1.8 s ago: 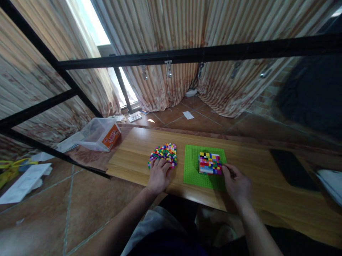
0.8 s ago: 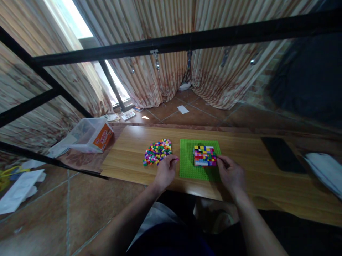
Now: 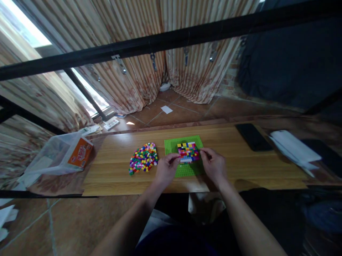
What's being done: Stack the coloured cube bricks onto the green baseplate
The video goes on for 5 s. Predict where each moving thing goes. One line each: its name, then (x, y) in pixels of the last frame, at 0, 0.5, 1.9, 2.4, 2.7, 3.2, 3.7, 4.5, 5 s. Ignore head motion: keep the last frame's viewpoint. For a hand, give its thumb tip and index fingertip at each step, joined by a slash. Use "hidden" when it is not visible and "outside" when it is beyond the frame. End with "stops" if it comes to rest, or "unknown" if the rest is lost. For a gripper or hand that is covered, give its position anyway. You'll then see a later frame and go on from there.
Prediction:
small red brick: (179, 156) (186, 153) hidden hidden (191, 152) (184, 152) (187, 152) hidden hidden
left hand: (179, 159)/(181, 158) (186, 156)/(190, 157) (192, 156)/(193, 156) (195, 155)/(195, 154) (189, 155)/(191, 155) (182, 157)/(186, 156) (182, 157)/(186, 155) (189, 156)/(194, 155) (188, 155)/(191, 150)

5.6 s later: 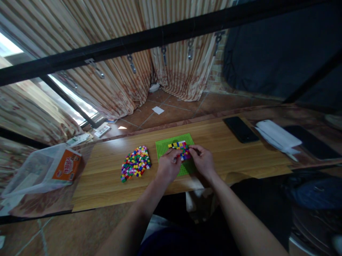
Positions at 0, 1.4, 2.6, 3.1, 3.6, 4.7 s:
small green brick: (123, 180) (123, 180) (123, 180) (124, 183) (121, 183) (133, 198)
left hand: (178, 157)/(184, 154) (181, 155)/(184, 146) (161, 171)/(165, 162) (123, 188)/(121, 179) (122, 186)/(123, 181) (130, 199)/(134, 201)
right hand: (190, 149)/(187, 148) (185, 153)/(184, 146) (185, 152)/(187, 148) (190, 154)/(193, 151) (186, 167)/(188, 164) (131, 199)/(133, 199)

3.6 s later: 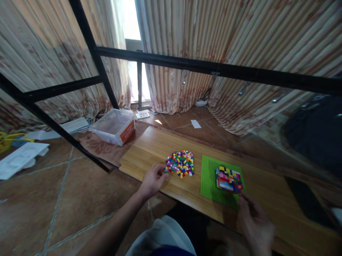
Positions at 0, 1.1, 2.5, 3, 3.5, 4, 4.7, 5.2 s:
small purple brick: hidden hidden (183, 182) (199, 190) (241, 198) (245, 188) (245, 185) (243, 184)
small green brick: (166, 171) (180, 192) (182, 181) (187, 182) (192, 183) stops
left hand: (167, 174)/(167, 170) (181, 192)/(180, 196) (184, 184)/(182, 185) (181, 179)/(182, 180) (181, 174)/(181, 173) stops
right hand: (239, 199)/(237, 196) (182, 193)/(180, 193) (184, 180)/(182, 182) (201, 188)/(197, 185) (244, 197)/(240, 197) (247, 190)/(245, 189) (245, 186)/(244, 186) (245, 185)/(243, 186)

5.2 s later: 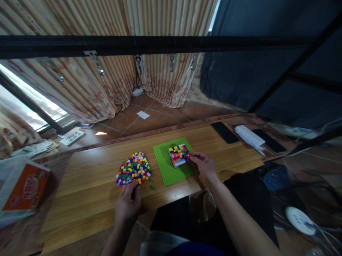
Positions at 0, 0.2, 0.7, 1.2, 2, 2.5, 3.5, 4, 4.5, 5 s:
small green brick: (152, 188) (152, 188) (152, 188) (157, 186) (187, 157) (187, 156) hidden hidden hidden hidden
small dark green brick: (150, 180) (150, 180) (150, 180) (150, 180) (150, 180) (150, 180) (150, 180) (149, 181) (171, 175) (190, 162)
right hand: (190, 155)/(190, 155) (189, 155)/(190, 156) (161, 188)/(157, 186) (159, 187)/(154, 189) (189, 159)/(187, 159) (189, 158)/(189, 160) (176, 172)/(175, 172) (150, 182)/(150, 182) (171, 179)/(168, 175) (191, 164)/(188, 162)

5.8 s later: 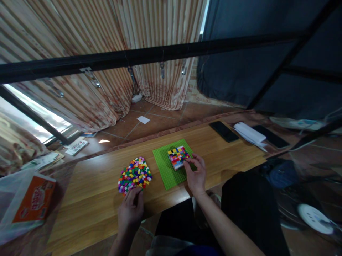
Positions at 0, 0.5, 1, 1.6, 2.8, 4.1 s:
right hand: (187, 162)/(186, 162) (191, 160)/(190, 159) (187, 158)/(187, 154) (189, 157)/(189, 154) (165, 176)/(163, 178) (183, 160)/(187, 152)

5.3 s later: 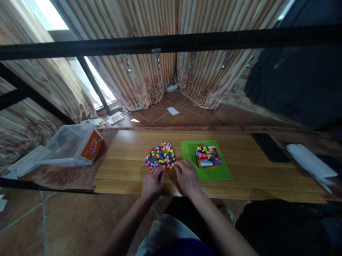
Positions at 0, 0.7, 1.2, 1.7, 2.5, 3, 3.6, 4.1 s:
left hand: (163, 173)/(166, 172) (163, 172)/(166, 172) (163, 172)/(165, 171) (163, 171)/(165, 170) (163, 172)/(165, 170) (163, 172)/(165, 170) (165, 174)/(167, 173) (142, 180)/(144, 174)
right hand: (177, 167)/(172, 168) (174, 170)/(172, 172) (186, 174)/(181, 174) (214, 161)/(210, 160) (214, 158)/(219, 154) (214, 158)/(216, 153) (230, 161)/(223, 157) (228, 155)/(223, 155)

